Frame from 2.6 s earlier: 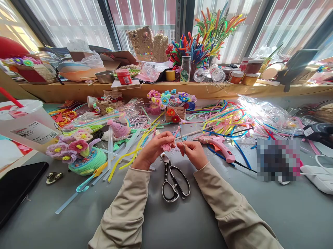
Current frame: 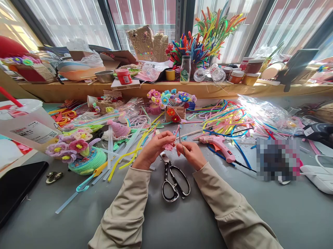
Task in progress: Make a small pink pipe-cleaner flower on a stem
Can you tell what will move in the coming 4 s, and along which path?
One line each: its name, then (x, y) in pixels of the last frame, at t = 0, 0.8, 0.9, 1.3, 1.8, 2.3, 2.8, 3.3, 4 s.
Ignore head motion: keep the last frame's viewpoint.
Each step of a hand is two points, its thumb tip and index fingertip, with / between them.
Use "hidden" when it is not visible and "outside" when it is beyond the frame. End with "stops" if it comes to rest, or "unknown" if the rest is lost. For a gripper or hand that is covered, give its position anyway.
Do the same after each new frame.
pink pipe cleaner with coiled petals: (170, 145) (177, 146) (177, 146) (180, 142) (176, 131) (173, 132) (175, 133) (175, 134) (173, 137)
thin metal rod: (180, 137) (196, 131) (197, 131) (200, 134) (196, 138) (177, 141) (178, 137) (177, 139) (175, 141)
left hand: (175, 138)/(172, 141) (180, 145)/(181, 149) (180, 144)/(182, 147) (181, 144)/(182, 141) (172, 133)/(174, 131) (168, 129)/(171, 130) (171, 131)/(173, 132) (176, 137)/(175, 134) (174, 134)/(173, 137)
right hand: (175, 145)/(181, 157) (181, 139)/(180, 142) (183, 138)/(182, 142) (192, 133)/(190, 138) (190, 134)/(183, 141) (172, 149)/(172, 156) (173, 146)/(177, 157) (172, 147)/(178, 157) (170, 149)/(179, 159)

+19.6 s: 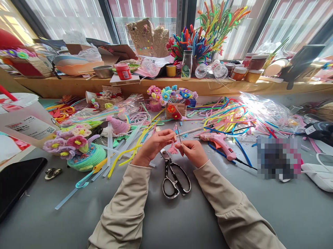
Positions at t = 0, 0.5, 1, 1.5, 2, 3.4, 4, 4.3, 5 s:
pink pipe cleaner with coiled petals: (173, 147) (173, 147) (170, 149) (171, 146) (170, 148) (167, 147) (165, 149) (164, 147) (167, 146)

